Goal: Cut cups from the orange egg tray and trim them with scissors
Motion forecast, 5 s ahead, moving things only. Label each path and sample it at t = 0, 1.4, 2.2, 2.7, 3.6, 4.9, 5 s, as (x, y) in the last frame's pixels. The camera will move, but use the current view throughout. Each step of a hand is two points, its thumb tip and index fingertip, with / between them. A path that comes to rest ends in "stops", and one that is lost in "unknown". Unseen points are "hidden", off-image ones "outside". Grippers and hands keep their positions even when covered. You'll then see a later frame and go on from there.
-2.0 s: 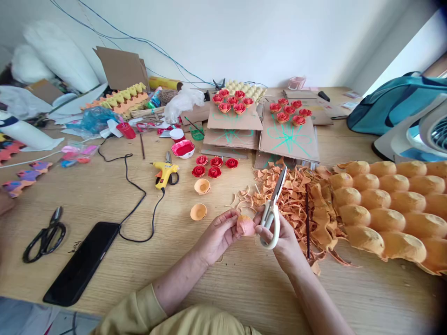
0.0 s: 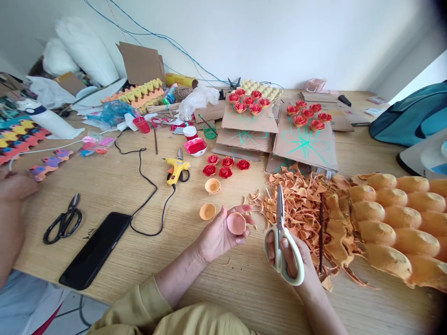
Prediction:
white-handled scissors: (281, 231) (260, 239) (258, 239) (256, 242) (261, 240) (257, 243) (256, 242)
pinkish egg-tray cup: (236, 223) (238, 214) stops
left hand: (231, 207)/(250, 209) (235, 215)/(244, 209) (241, 224)/(241, 206) (242, 228)/(245, 210) (239, 225)/(242, 204) stops
right hand: (279, 240)/(268, 245) (255, 254)/(261, 254) (255, 251)/(259, 246) (254, 255)/(261, 255) (256, 252)/(261, 254) (255, 254)/(263, 261) (254, 253)/(261, 258)

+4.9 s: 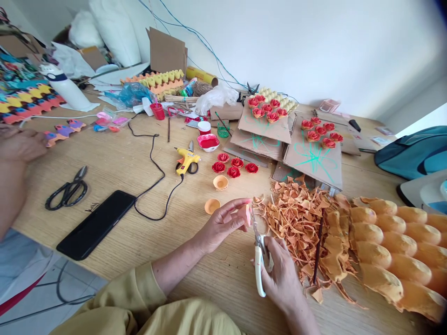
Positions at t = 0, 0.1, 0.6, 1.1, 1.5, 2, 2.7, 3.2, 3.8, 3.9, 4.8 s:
white-handled scissors: (258, 244) (257, 242) (256, 240) (257, 243) (265, 237) (258, 239) stops
left hand: (245, 220)/(251, 202) (247, 221)/(250, 204) (251, 228)/(250, 209) (251, 231)/(251, 209) (248, 223)/(252, 205) (250, 225)/(248, 206) (251, 229)/(251, 209) (250, 228)/(251, 208) (250, 228)/(251, 209) (250, 228)/(251, 209) (248, 224)/(249, 205)

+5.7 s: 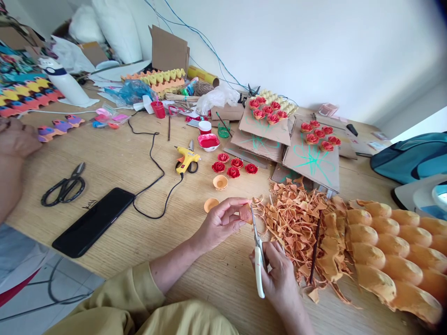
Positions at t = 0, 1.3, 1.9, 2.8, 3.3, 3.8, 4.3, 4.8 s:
white-handled scissors: (258, 244) (272, 239) (269, 235) (278, 255) (247, 230) (228, 216) (223, 214) (219, 215)
pinkish egg-tray cup: (246, 213) (244, 222) (214, 193) (213, 196) (243, 254) (218, 207) (213, 204) (207, 202)
thin wooden skewer: hidden hidden hidden hidden hidden hidden (278, 239) (297, 292)
left hand: (246, 223)/(249, 204) (235, 212)/(251, 210) (202, 185)/(217, 182) (205, 191)/(218, 186) (237, 255)/(255, 247) (207, 204)/(225, 196) (201, 201)/(222, 192) (195, 200)/(217, 190)
right hand: (252, 255)/(262, 268) (265, 248)/(262, 254) (261, 244)/(259, 249) (270, 262)/(281, 278) (242, 246)/(249, 245) (296, 270)/(293, 271) (285, 254)/(287, 258) outside

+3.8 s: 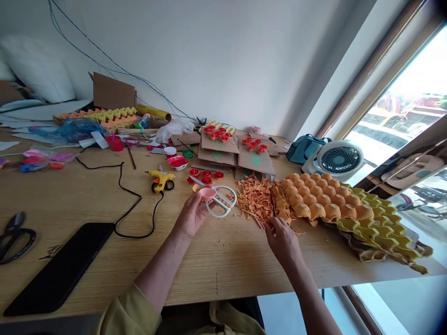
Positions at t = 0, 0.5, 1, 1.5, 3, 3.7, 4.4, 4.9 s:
white-handled scissors: (216, 197) (213, 197) (211, 196) (206, 195) (201, 193) (204, 194) (206, 195) (209, 197)
pinkish egg-tray cup: (207, 194) (204, 193) (200, 191) (196, 189) (192, 186) (195, 188) (197, 190) (201, 191)
thin wooden skewer: hidden (253, 215) (274, 243) (226, 260) (231, 219) (238, 214) (239, 231) (249, 220)
left hand: (201, 192)/(210, 187) (196, 191)/(207, 185) (193, 189)/(204, 183) (188, 186)/(199, 181) (183, 183)/(194, 179) (187, 184)/(198, 181) (189, 185)/(200, 182) (195, 187)/(204, 184)
right hand: (267, 224)/(266, 227) (259, 222)/(262, 226) (292, 265)/(288, 267) (249, 289)/(242, 294) (247, 234)/(240, 234) (246, 224)/(245, 226) (261, 245)/(260, 248) (264, 236)/(264, 239)

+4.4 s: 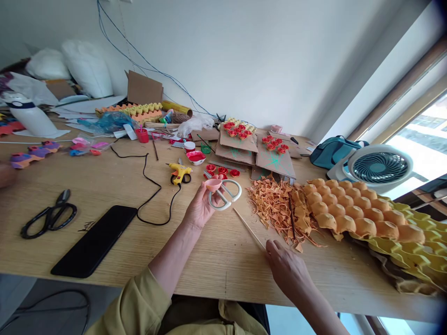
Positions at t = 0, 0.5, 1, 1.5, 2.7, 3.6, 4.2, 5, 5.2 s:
white-handled scissors: (221, 192) (224, 193) (227, 189) (242, 194) (240, 216) (242, 209) (236, 214) (232, 219) (232, 218)
pinkish egg-tray cup: (213, 185) (217, 187) (233, 196) (234, 196) (222, 186) (233, 178) (222, 184) stops
thin wooden skewer: (251, 232) (263, 222) hidden hidden (248, 215) stops
left hand: (206, 179)/(216, 177) (211, 182)/(220, 180) (233, 199)/(233, 188) (235, 200)/(234, 187) (221, 189)/(219, 182) (204, 201)/(202, 190) (218, 189)/(221, 194) stops
right hand: (274, 250)/(272, 253) (278, 241)/(278, 244) (241, 210)/(239, 202) (246, 209)/(245, 204) (244, 220)/(238, 234) (243, 213)/(238, 228) (234, 218)/(233, 231) (227, 228)/(231, 237) (229, 224)/(230, 237)

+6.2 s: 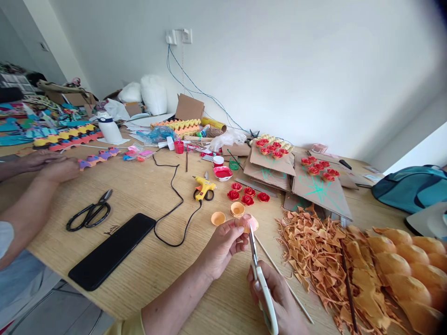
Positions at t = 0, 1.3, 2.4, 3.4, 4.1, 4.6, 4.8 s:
left hand: (249, 225)/(251, 229) (257, 232)/(249, 240) (252, 225)/(251, 233) (259, 232)/(251, 234) (259, 231)/(249, 235) (251, 226)/(249, 229) (250, 226)/(247, 229)

